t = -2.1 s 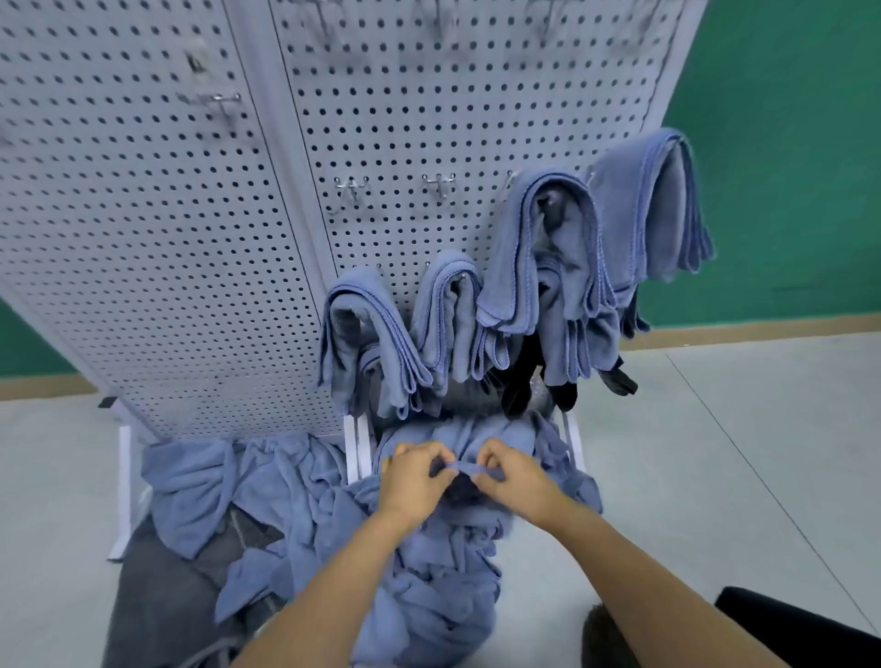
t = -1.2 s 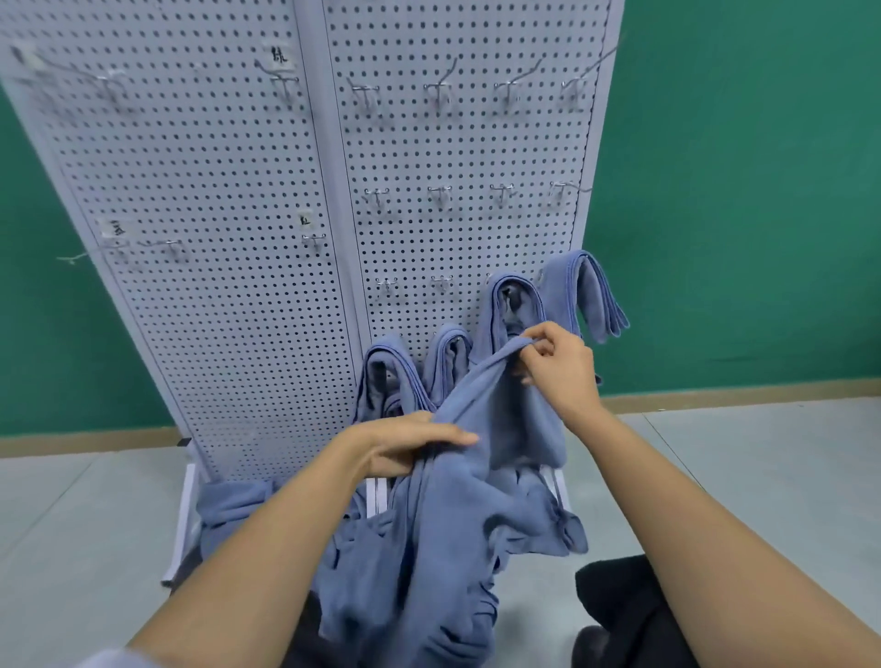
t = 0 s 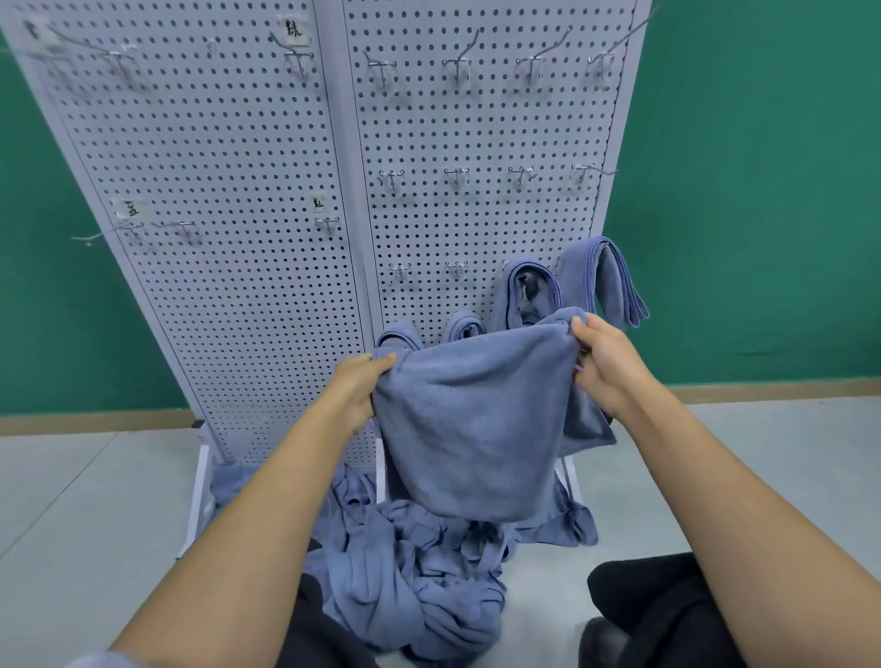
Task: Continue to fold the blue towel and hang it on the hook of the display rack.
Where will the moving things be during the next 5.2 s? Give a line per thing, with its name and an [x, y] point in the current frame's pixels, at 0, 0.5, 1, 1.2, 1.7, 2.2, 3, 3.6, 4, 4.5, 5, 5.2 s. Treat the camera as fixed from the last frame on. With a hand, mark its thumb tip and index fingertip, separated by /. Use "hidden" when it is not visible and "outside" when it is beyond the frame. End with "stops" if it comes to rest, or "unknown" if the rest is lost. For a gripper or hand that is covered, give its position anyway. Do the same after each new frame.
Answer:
blue towel: [478, 417] [472, 414] [461, 413] [454, 416] [437, 409] [434, 442] [446, 406] [453, 413] [481, 444] [517, 330] [472, 358] [454, 341]
left hand: [393, 355]/[398, 365] [374, 358]/[374, 361] [356, 354]/[358, 340] [353, 377]/[356, 348] [320, 347]/[321, 359] [414, 346]/[414, 346] [419, 332]/[435, 330] [425, 336]/[438, 334] [429, 341]/[436, 340] [457, 396]/[495, 417] [362, 329]/[378, 339] [343, 302]/[349, 324]
right hand: [571, 318]/[557, 318] [580, 326]/[570, 328] [569, 332]/[564, 326] [557, 352]/[556, 328] [554, 328]/[556, 340] [470, 343]/[472, 342] [475, 383]/[482, 355] [491, 357]/[496, 327] [465, 339]/[486, 349] [544, 200]/[554, 228] [588, 326]/[568, 332] [565, 326]/[551, 327]

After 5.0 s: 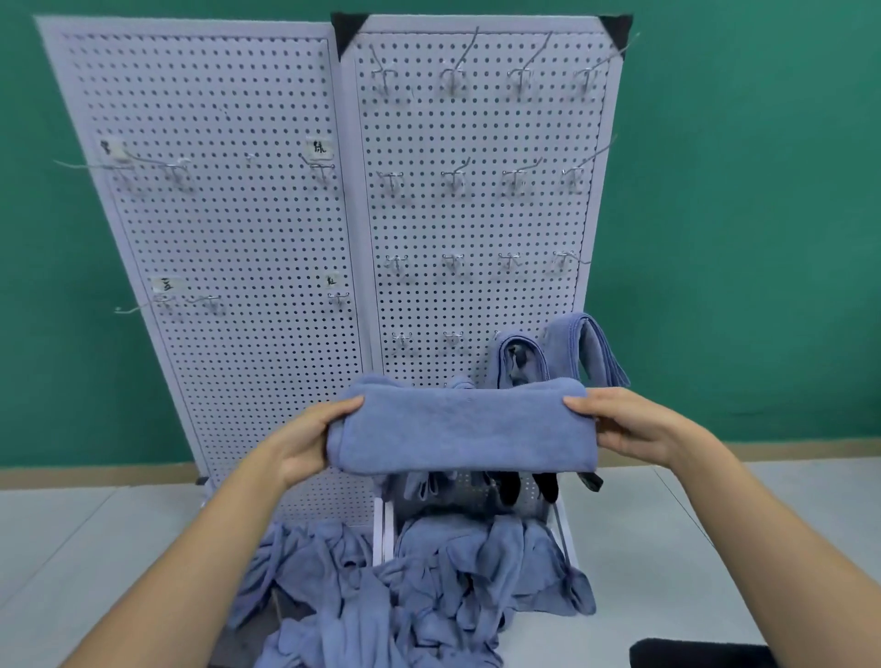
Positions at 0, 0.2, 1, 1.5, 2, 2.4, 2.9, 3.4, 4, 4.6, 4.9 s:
blue towel: [464, 428] [447, 413] [438, 374] [481, 368] [478, 355] [463, 397] [465, 397] [454, 318] [451, 347] [451, 355] [453, 365]
left hand: [367, 402]/[381, 409] [353, 382]/[356, 395] [312, 327]/[324, 366] [378, 402]/[383, 388] [486, 396]/[445, 348] [417, 386]/[424, 364] [453, 401]/[455, 388] [434, 314]/[439, 300] [442, 363]/[441, 341] [442, 369]/[444, 355] [443, 387]/[435, 372]
right hand: [565, 401]/[549, 404] [546, 400]/[534, 399] [555, 338]/[553, 355] [524, 280]/[517, 270] [496, 281]/[496, 279] [536, 377]/[532, 360] [485, 399]/[478, 381] [471, 321]/[465, 305] [463, 367]/[470, 345] [471, 370]/[476, 378] [465, 397]/[473, 381]

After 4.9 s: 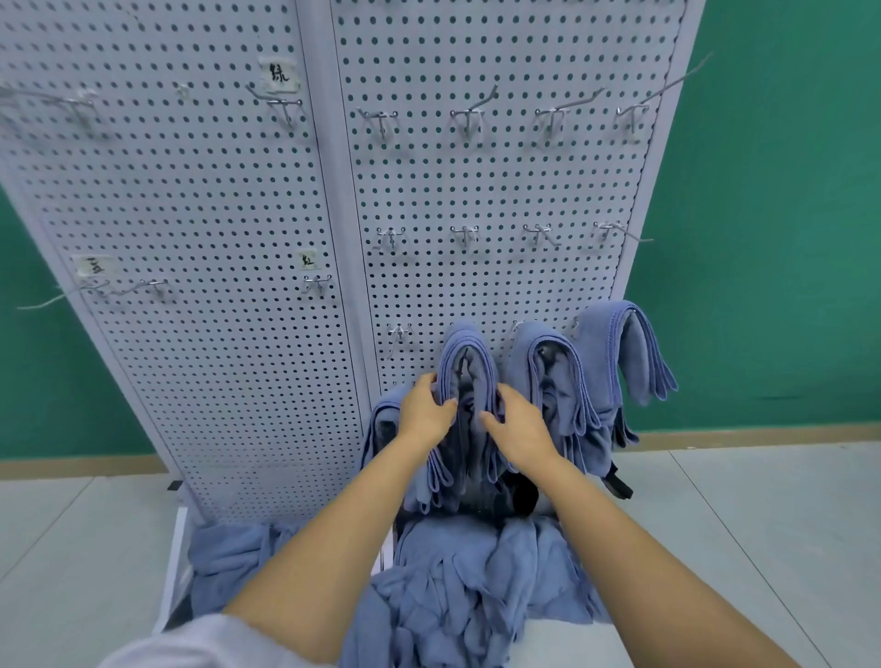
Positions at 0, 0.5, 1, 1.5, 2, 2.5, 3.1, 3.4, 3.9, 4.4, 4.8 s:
blue towel: [467, 375] [466, 432] stops
blue towel: hidden hidden hidden [482, 608] [513, 599] [477, 619] [488, 598] [441, 544] [465, 572] [466, 539] [468, 553]
left hand: [453, 396]/[442, 375] [434, 567]/[441, 555] [465, 618]/[476, 634] [473, 571]/[483, 575] [507, 484]/[521, 500] [492, 614]/[478, 573] [450, 466]/[468, 466] [434, 433]/[464, 440] [421, 447]/[441, 450] [358, 473]/[369, 465] [343, 466]/[355, 471]
right hand: [480, 409]/[488, 386] [516, 569]/[511, 555] [523, 619]/[512, 612] [525, 620]/[505, 615] [521, 551]/[501, 501] [539, 449]/[542, 457] [542, 436]/[539, 440] [528, 462]/[510, 498] [524, 453]/[513, 453] [599, 443]/[580, 432] [584, 446]/[572, 451]

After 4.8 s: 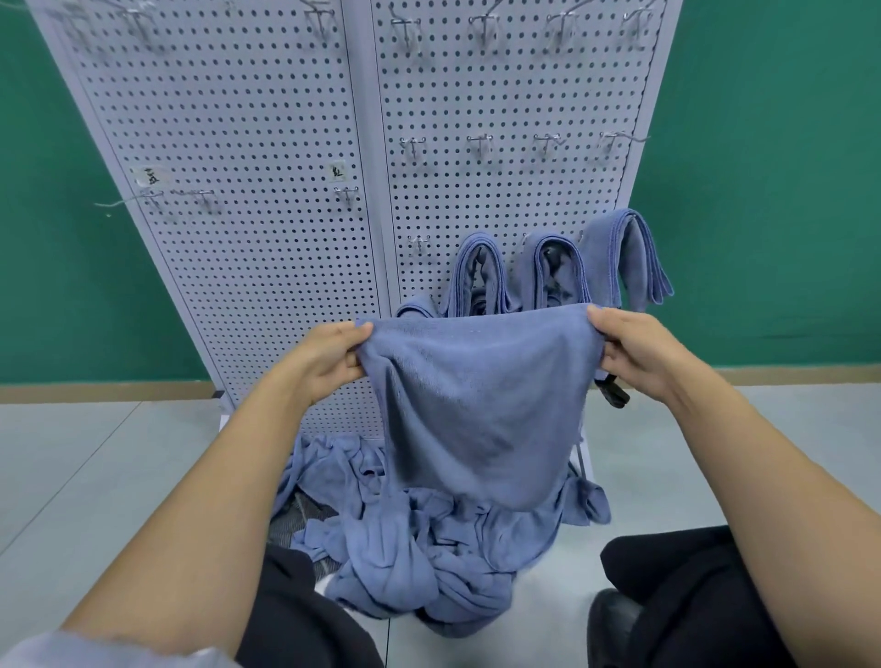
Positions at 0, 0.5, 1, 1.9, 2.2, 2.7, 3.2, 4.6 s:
blue towel: [479, 402] [470, 398] [466, 417] [470, 377] [472, 408] [471, 421] [467, 378] [560, 316]
left hand: [375, 329]/[385, 334] [361, 329]/[369, 328] [367, 329]/[367, 326] [354, 306]/[358, 318] [413, 314]/[415, 317] [472, 302]/[471, 313] [429, 300]/[449, 300] [501, 369]/[493, 381]
right hand: [581, 317]/[570, 325] [582, 337]/[577, 338] [582, 327]/[579, 324] [584, 297]/[581, 313] [529, 316]/[526, 315] [483, 325]/[468, 317] [486, 347]/[491, 329] [537, 213]/[569, 225]

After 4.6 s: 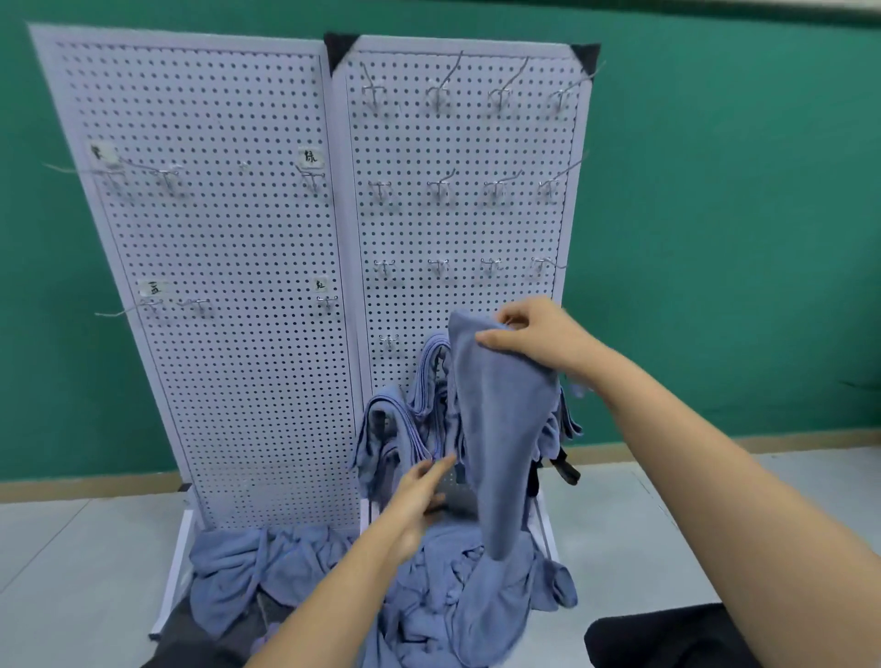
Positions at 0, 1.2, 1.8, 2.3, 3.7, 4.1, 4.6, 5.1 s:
blue towel: [498, 413] [423, 358] [420, 371] [429, 386] [414, 401] [389, 342] [389, 365] [388, 375]
left hand: [458, 455]/[453, 465] [320, 356]/[332, 346] [310, 338]/[319, 352] [355, 432]/[369, 411] [395, 400]/[403, 388] [362, 329]/[372, 314] [372, 360]/[374, 337] [362, 374]/[368, 361]
right hand: [477, 336]/[500, 345] [528, 352]/[517, 343] [530, 330]/[516, 344] [470, 289]/[465, 287] [434, 395]/[428, 379] [406, 333]/[406, 328] [402, 365]/[403, 345] [406, 380]/[409, 375]

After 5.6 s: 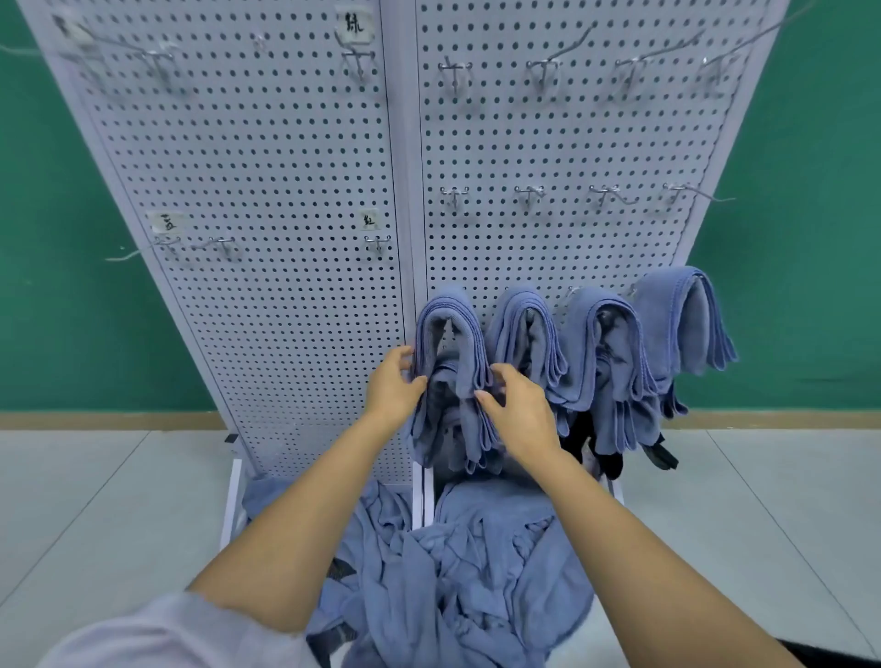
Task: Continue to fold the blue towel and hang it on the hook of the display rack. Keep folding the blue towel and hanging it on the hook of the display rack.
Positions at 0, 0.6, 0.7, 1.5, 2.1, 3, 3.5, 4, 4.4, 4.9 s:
blue towel: [450, 351] [446, 334] stops
blue towel: hidden [516, 528] [516, 528] [501, 510] [515, 505] [604, 569] [563, 566] [540, 466] [540, 480] [571, 475]
left hand: [424, 376]/[413, 349] [483, 565]/[486, 554] [485, 574]/[489, 566] [497, 532]/[500, 527] [497, 479]/[498, 496] [576, 459]/[582, 463] [593, 519]/[576, 508] [526, 408]/[515, 413] [502, 374]/[514, 390] [459, 467]/[451, 480]
right hand: [478, 387]/[491, 365] [556, 570]/[553, 556] [554, 580]/[549, 568] [533, 527]/[523, 519] [536, 500]/[547, 496] [587, 456]/[597, 456] [558, 406]/[549, 401] [598, 408]/[580, 429] [624, 377]/[605, 384] [679, 358]/[648, 353]

